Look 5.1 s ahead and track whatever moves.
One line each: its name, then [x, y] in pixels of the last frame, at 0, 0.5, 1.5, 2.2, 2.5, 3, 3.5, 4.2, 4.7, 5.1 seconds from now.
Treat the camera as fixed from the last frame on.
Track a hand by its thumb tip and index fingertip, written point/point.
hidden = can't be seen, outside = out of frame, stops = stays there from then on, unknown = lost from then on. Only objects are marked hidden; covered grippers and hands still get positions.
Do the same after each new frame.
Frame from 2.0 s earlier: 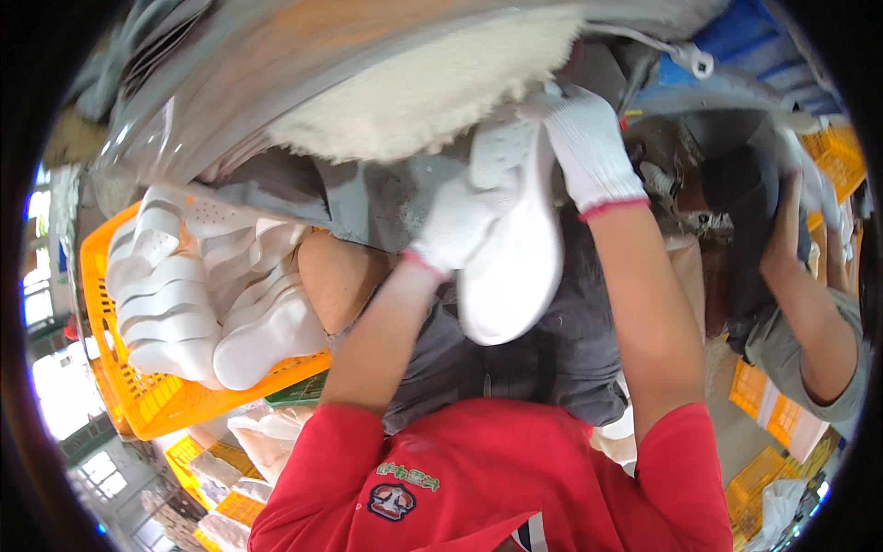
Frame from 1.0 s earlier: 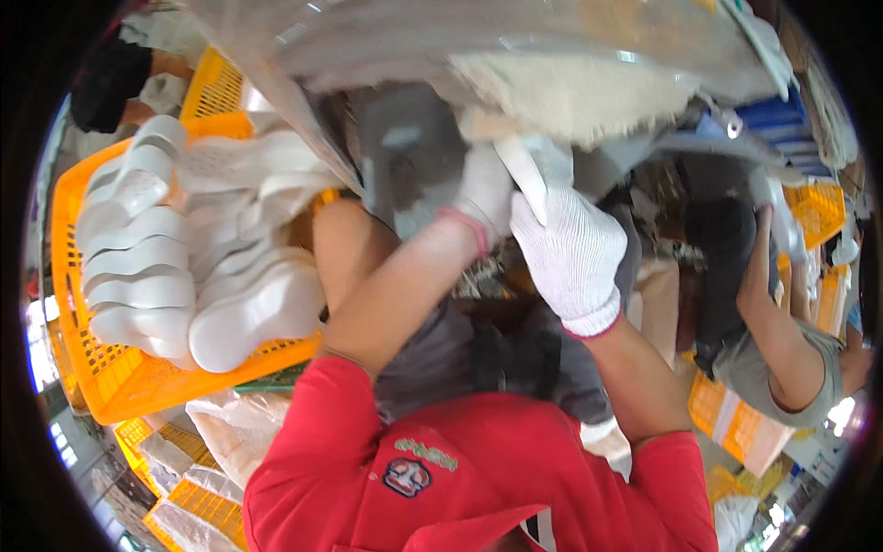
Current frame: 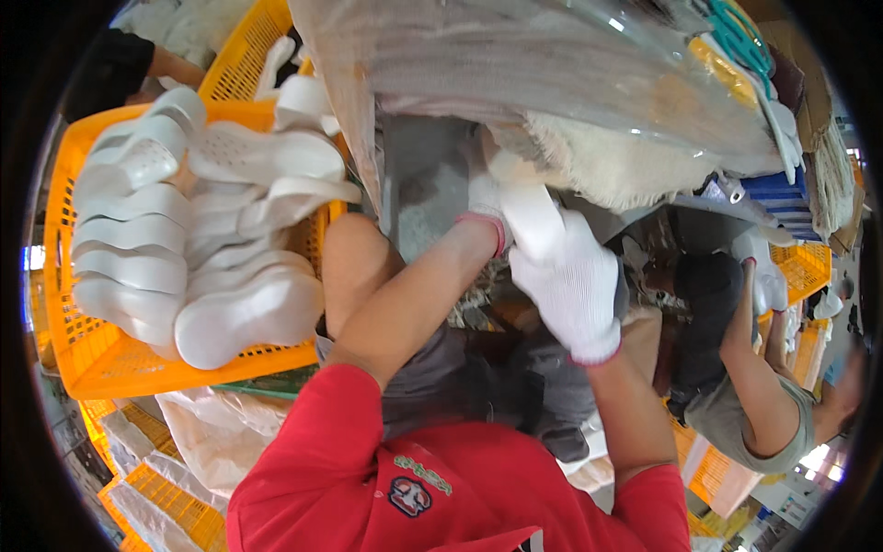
white clog shoe: [531, 214] [538, 255] [642, 322] hidden hidden hidden hidden hidden hidden hidden
white clog shoe: [128, 306] [128, 306] [128, 306] [243, 259] [340, 312] [581, 308] [575, 197] [626, 241] [553, 268] [562, 259]
left hand: [462, 132]/[523, 138] [485, 167]/[539, 172] [377, 259]/[349, 240] [258, 253]/[254, 228] [342, 296]/[336, 242] [569, 228]/[570, 231] [517, 173]/[495, 171] [585, 200]/[569, 200] [560, 224]/[553, 210] [522, 169]/[564, 196]
right hand: [516, 256]/[540, 228] [510, 237]/[514, 206] [605, 336]/[603, 318] [514, 346]/[510, 311] [495, 386]/[488, 325] [587, 391]/[603, 359] [612, 229]/[618, 205] [620, 260]/[656, 228] [582, 192]/[590, 178] [578, 308]/[552, 269]

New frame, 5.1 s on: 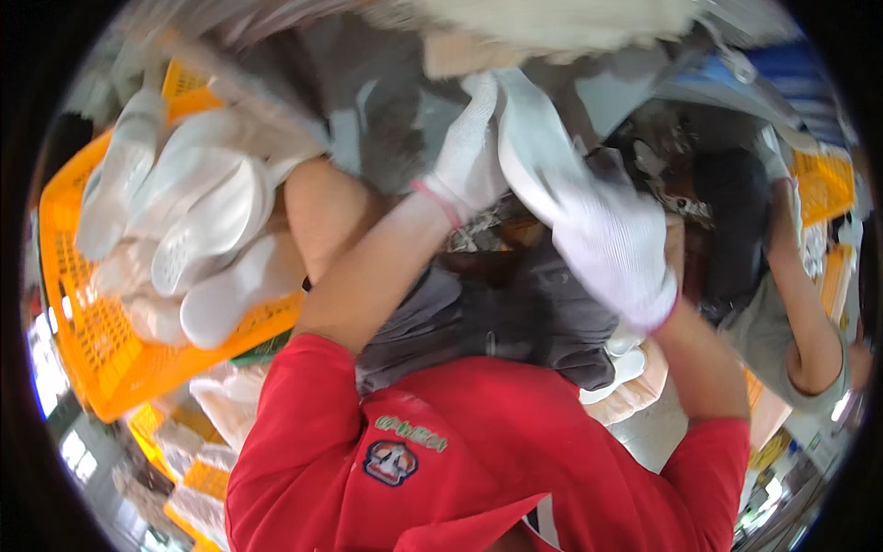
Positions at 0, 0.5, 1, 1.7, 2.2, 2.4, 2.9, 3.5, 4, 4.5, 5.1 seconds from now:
white clog shoe: [545, 159] [488, 99] [490, 154] [496, 122] [501, 154] [485, 111] [531, 173] hidden hidden hidden hidden
white clog shoe: [211, 228] [211, 228] [211, 228] [211, 228] [211, 228] [211, 228] [211, 228] [290, 238] [503, 239] [610, 155] [477, 140]
left hand: [480, 67]/[542, 91] [482, 77]/[485, 76] [445, 32]/[501, 52] [471, 57]/[493, 60] [435, 79]/[505, 87] [439, 44]/[493, 49] [478, 78]/[498, 92] [310, 276]/[296, 238] [105, 293]/[94, 299] [569, 74]/[577, 69] [462, 137]/[450, 118]
right hand: [578, 216]/[539, 173] [491, 125]/[497, 95] [456, 153]/[454, 128] [482, 158]/[513, 117] [501, 233]/[495, 169] [495, 179]/[500, 160] [583, 233]/[592, 194] [493, 312]/[504, 213] [626, 274]/[629, 240] [620, 208]/[661, 165] [536, 91]/[554, 70]

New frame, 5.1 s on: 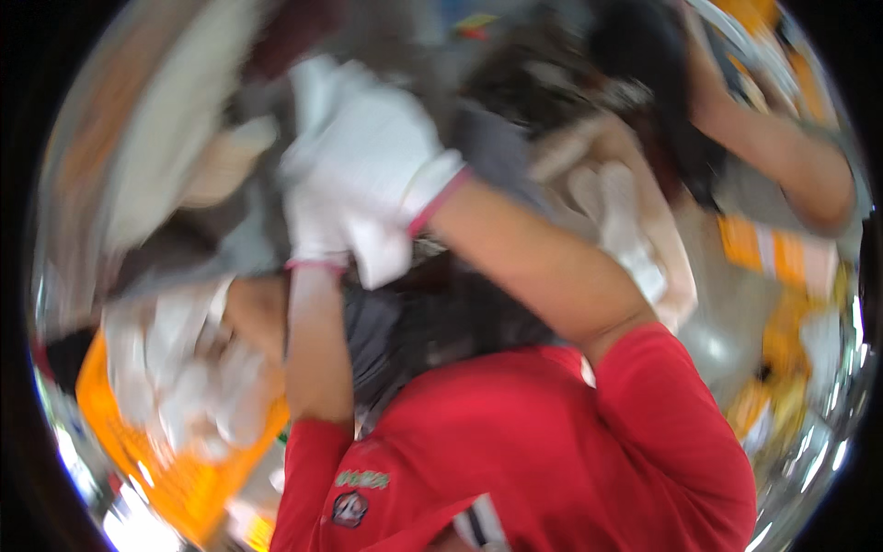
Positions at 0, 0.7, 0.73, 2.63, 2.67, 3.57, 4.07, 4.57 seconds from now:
white clog shoe: [352, 179] [375, 199] [383, 184] [333, 150] [342, 154] [308, 162] [391, 182] hidden
white clog shoe: [228, 299] [228, 299] [228, 299] [228, 299] [228, 299] [228, 299] [228, 299] [205, 328]
left hand: [341, 184]/[327, 173] [359, 153]/[367, 155] [360, 138]/[369, 141] [337, 126]/[309, 112] [343, 122]/[325, 107] [265, 155]/[265, 122] [306, 165]/[334, 161] [203, 344]/[189, 325]
right hand: [312, 138]/[323, 101] [315, 81]/[345, 70] [315, 97]/[342, 68] [304, 199]/[293, 172] [312, 198]/[301, 167] [346, 228]/[344, 212] [475, 178]/[462, 158] [570, 231]/[558, 192]

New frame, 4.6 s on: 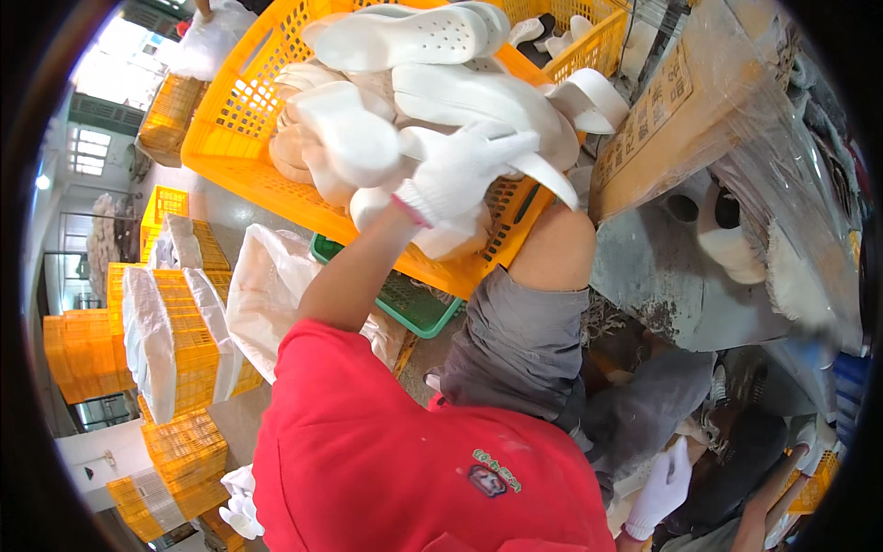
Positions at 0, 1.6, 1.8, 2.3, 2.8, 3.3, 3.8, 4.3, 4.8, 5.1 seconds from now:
white clog shoe: [510, 159] [686, 345] [746, 345] [696, 350] [683, 306] [692, 273] [681, 332] [671, 330] [694, 276] [696, 279]
left hand: [505, 164]/[524, 145] [718, 310]/[707, 313] [730, 294]/[726, 286] [725, 303]/[717, 295] [683, 218]/[713, 251] [697, 270]/[691, 255] [725, 244]/[734, 245] [672, 247]/[704, 303] [703, 272]/[696, 232] [709, 239]/[699, 230]
right hand: [659, 461]/[681, 442] [734, 304]/[739, 295] [740, 352]/[777, 350] [741, 313]/[758, 295] [677, 343]/[694, 311] [688, 290]/[697, 283] [695, 300]/[689, 287] [646, 347]/[679, 312] [690, 301]/[711, 286] [683, 292]/[701, 285]

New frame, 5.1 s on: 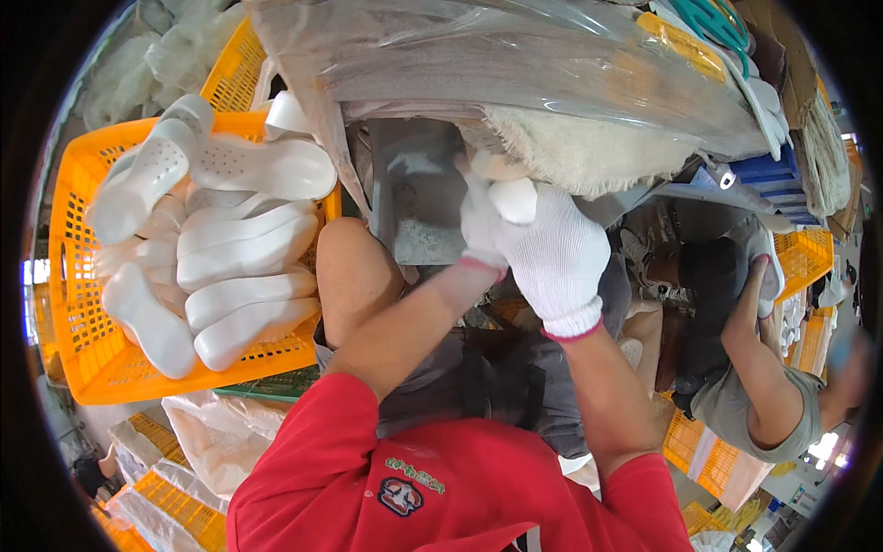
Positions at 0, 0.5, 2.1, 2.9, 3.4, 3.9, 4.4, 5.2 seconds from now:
white clog shoe: [246, 255] [246, 255] [223, 254] [305, 330] [591, 302] [566, 197] [559, 272] [560, 275]
left hand: [497, 154]/[491, 149] [492, 149]/[498, 148] [290, 227]/[283, 220] [396, 341]/[405, 308] [558, 242]/[557, 233] [488, 166]/[483, 168] [554, 234]/[551, 221] [562, 244]/[548, 234]
right hand: [505, 224]/[521, 203] [521, 259]/[520, 234] [608, 395]/[614, 380] [497, 284]/[462, 269] [619, 372]/[635, 347] [608, 213]/[600, 193] [573, 211]/[580, 195] [586, 205]/[601, 180]

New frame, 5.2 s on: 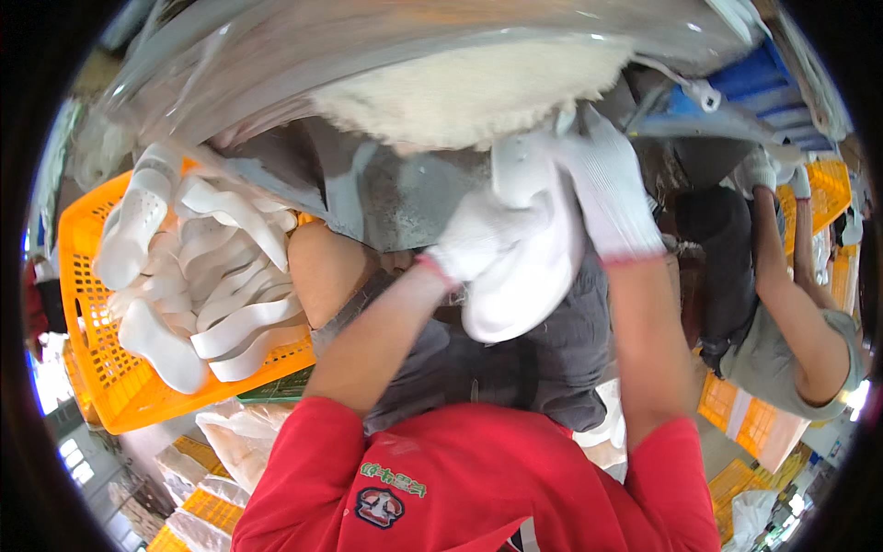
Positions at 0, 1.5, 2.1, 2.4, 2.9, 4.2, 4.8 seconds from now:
white clog shoe: [527, 241] [481, 228] [478, 184] [467, 158] [484, 211] hidden hidden
white clog shoe: [237, 214] [237, 214] [237, 214] [237, 214] [237, 214] [489, 308] [533, 149]
left hand: [537, 206]/[524, 197] [419, 126]/[480, 119] [446, 116]/[467, 110] [418, 138]/[460, 116] [440, 126]/[481, 127] [465, 252]/[482, 235] [491, 133]/[460, 122]
right hand: [546, 158]/[561, 127] [450, 278]/[461, 203] [461, 225]/[484, 186] [431, 207]/[442, 171] [474, 290]/[465, 245] [595, 342]/[591, 312] [569, 171]/[568, 152]

